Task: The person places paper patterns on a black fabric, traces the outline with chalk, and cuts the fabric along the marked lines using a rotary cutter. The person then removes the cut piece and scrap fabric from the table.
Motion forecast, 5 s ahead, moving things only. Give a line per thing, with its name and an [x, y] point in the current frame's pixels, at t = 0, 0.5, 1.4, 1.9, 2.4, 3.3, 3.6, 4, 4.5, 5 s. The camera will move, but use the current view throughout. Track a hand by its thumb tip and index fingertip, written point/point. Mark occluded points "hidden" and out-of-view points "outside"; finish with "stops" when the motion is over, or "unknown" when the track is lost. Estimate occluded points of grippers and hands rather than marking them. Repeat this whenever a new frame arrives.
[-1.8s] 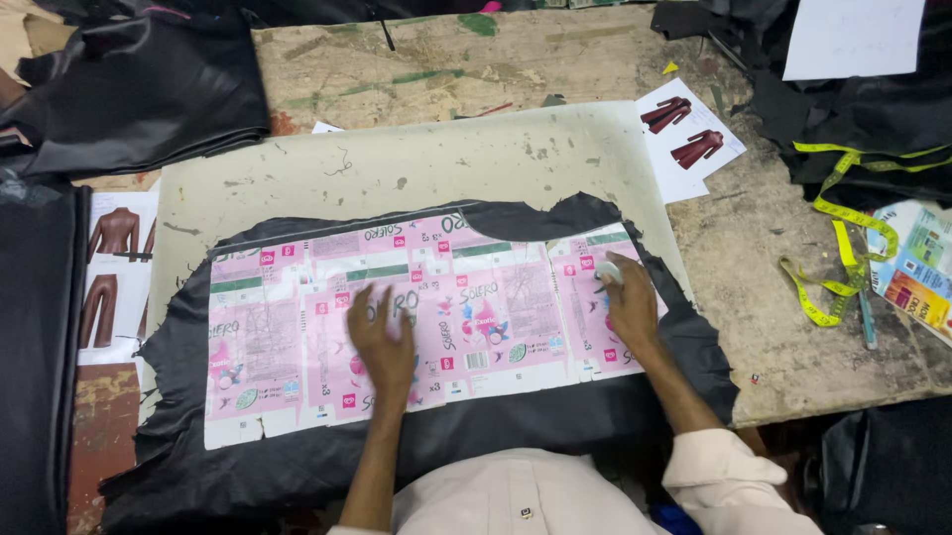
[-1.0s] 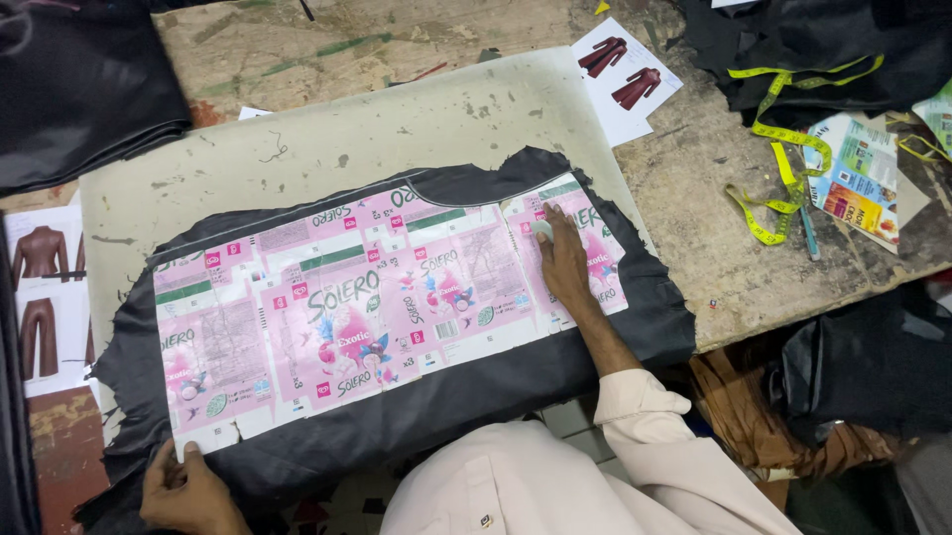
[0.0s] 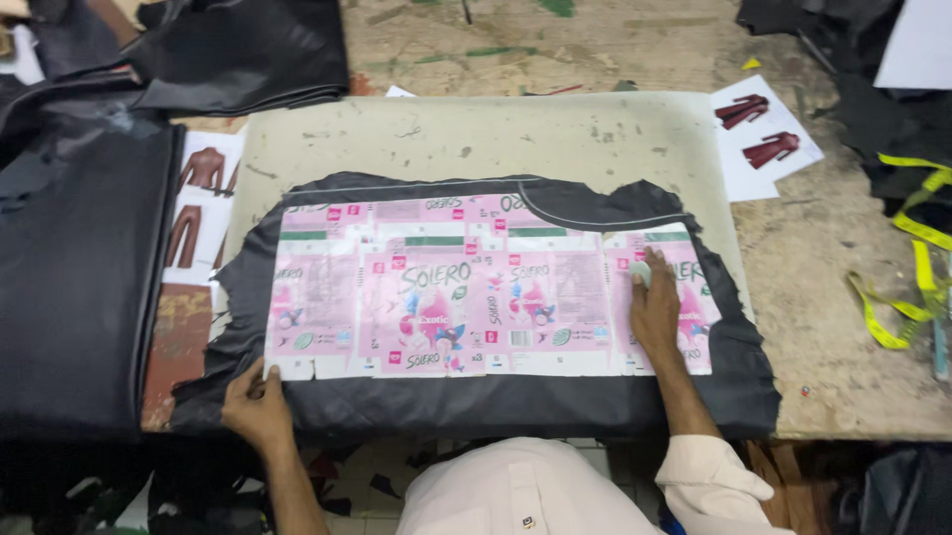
pink Solero cardboard pattern: [485, 293] [490, 272] [488, 289] stops
pale tailor's chalk: [640, 272] [642, 260] [642, 269] [734, 293] [729, 307] [702, 242] [759, 353] [731, 333] [729, 330] [720, 363]
left hand: [276, 369]/[260, 361] [278, 352]/[263, 343] [288, 371]/[269, 357] [448, 339]/[441, 317] [692, 342]/[692, 289] [688, 343]/[674, 243] [689, 343]/[677, 240] [698, 343]/[711, 316] [689, 379]/[713, 312] [689, 371]/[715, 314]
right hand: [638, 275]/[649, 250] [638, 262]/[649, 236] [639, 273]/[651, 247] [728, 294]/[737, 285] [720, 314]/[732, 289] [697, 254]/[702, 225] [756, 359]/[764, 333] [734, 333]/[742, 316] [729, 329]/[738, 317] [715, 370]/[717, 348]

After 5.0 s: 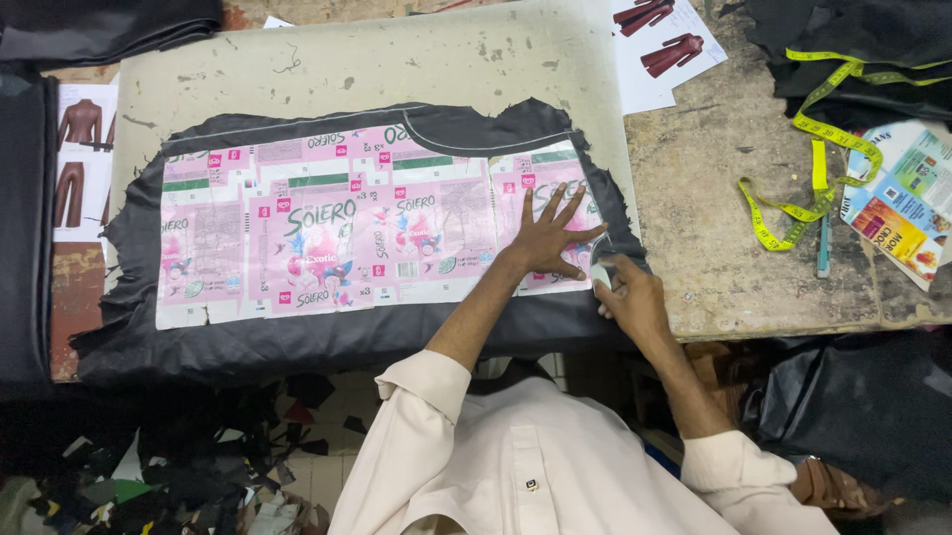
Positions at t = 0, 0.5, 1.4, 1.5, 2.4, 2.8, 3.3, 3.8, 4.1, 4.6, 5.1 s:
pale tailor's chalk: [601, 276] [623, 294] [603, 185] [594, 188] [587, 178] [554, 132] [484, 152] [409, 128] [404, 114] [445, 101] [636, 247]
left hand: [581, 289]/[606, 230] [582, 288]/[604, 227] [520, 280]/[510, 245] [475, 296]/[444, 259] [412, 308]/[338, 290] [532, 250]/[514, 205] [539, 255]/[524, 197] [537, 257]/[520, 208] [534, 256]/[518, 207] [532, 250]/[520, 200] [304, 301]/[276, 287]
right hand: [595, 284]/[599, 263] [623, 299]/[630, 283] [610, 194]/[612, 178] [599, 192]/[601, 181] [591, 176]/[590, 160] [570, 130]/[563, 122] [501, 154]/[491, 144] [409, 140]/[398, 110] [401, 121]/[402, 99] [443, 108]/[445, 76] [635, 248]/[645, 233]

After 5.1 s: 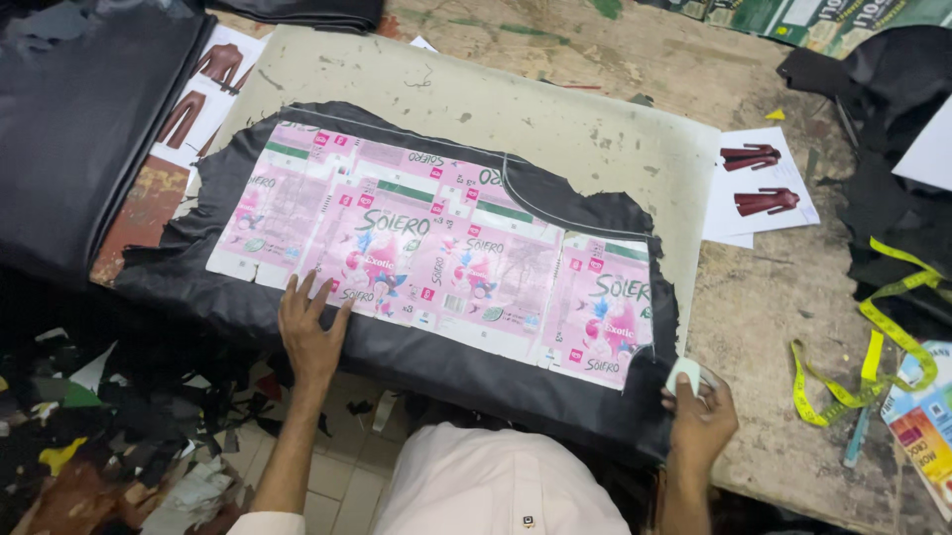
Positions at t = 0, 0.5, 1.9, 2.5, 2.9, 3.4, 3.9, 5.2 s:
pale tailor's chalk: [683, 376] [525, 345] [326, 303] [388, 320] [441, 333] [739, 435] [611, 363] [265, 226]
left hand: [352, 304]/[333, 281] [326, 308]/[323, 284] [240, 256]/[270, 249] [265, 253]/[269, 239] [299, 281]/[272, 227] [289, 282]/[272, 227] [295, 279]/[283, 245] [306, 295]/[268, 261]
right hand: [683, 377]/[696, 366] [526, 354]/[535, 326] [349, 313]/[331, 296] [409, 337]/[392, 318] [460, 353]/[443, 332] [759, 452]/[752, 438] [608, 367]/[609, 354] [287, 231]/[259, 222]

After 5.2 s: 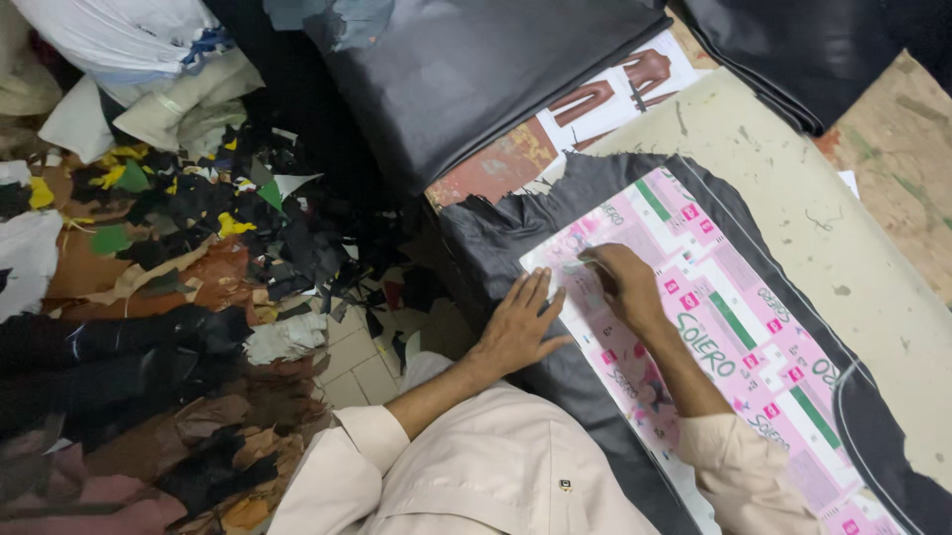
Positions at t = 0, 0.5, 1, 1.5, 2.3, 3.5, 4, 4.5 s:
pink Solero cardboard pattern: [736, 379] [736, 379] [736, 379] [736, 379] [736, 379] [713, 403] [740, 421] outside
pale tailor's chalk: [586, 259] [520, 257] [719, 144] [596, 280] hidden outside outside outside
black leather piece with chalk outline: [714, 386] [714, 386] [714, 386] [706, 393] [694, 412] stops
left hand: [571, 341]/[562, 287] [568, 357]/[560, 298] [566, 356]/[558, 303] [509, 273]/[521, 259] [541, 256]/[572, 246] [557, 287]/[541, 236] [621, 280]/[633, 257] unknown
right hand: [598, 275]/[588, 255] [547, 277]/[525, 256] [740, 159]/[730, 142] [600, 307]/[607, 286] [515, 269]/[513, 251] outside outside outside

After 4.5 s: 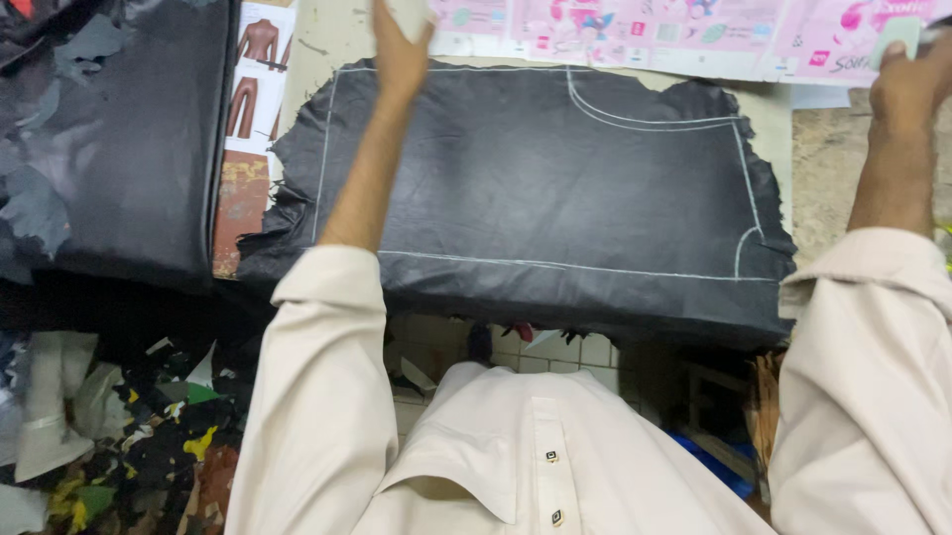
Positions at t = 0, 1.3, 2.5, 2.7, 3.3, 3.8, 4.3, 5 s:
pink Solero cardboard pattern: [662, 22] outside stops
pale tailor's chalk: [895, 40] [889, 278] [906, 271] stops
light blue cutter knife: outside outside outside [863, 359] [755, 260] [750, 262] [763, 276] [743, 261]
black leather piece with chalk outline: [528, 193] [489, 210] [491, 199] stops
right hand: [868, 22]/outside [879, 284]/[900, 281] outside [849, 359]/[856, 356] [732, 271]/[754, 262] [737, 267]/[755, 259] [745, 277]/[757, 267] [736, 262]/[753, 255]

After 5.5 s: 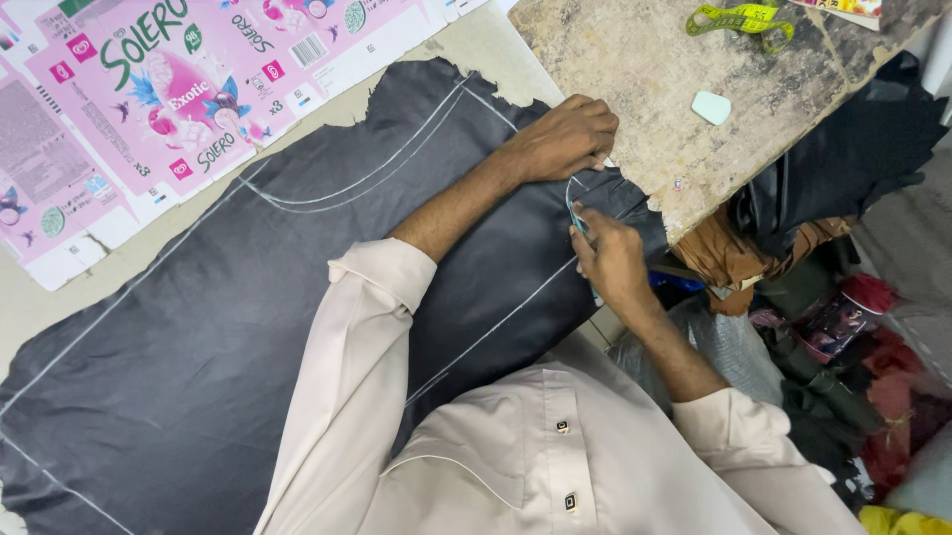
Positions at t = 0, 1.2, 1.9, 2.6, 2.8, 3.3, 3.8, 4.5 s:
light blue cutter knife: [583, 235] [677, 248] [493, 83] [512, 111] [554, 150] [573, 159] [594, 181] [572, 218]
left hand: [601, 167]/[597, 157] [473, 75]/[462, 35] [443, 45]/[430, 37] [443, 48]/[432, 47] [437, 44]/[429, 45] [537, 129]/[535, 123] [532, 119]/[528, 108] [284, 386]/[212, 411]
right hand: [571, 230]/[574, 205] [654, 243]/[635, 203] [489, 91]/[474, 64] [509, 117]/[494, 92] [560, 158]/[546, 136] [572, 168]/[562, 146] [611, 193]/[596, 171] [574, 225]/[541, 205]

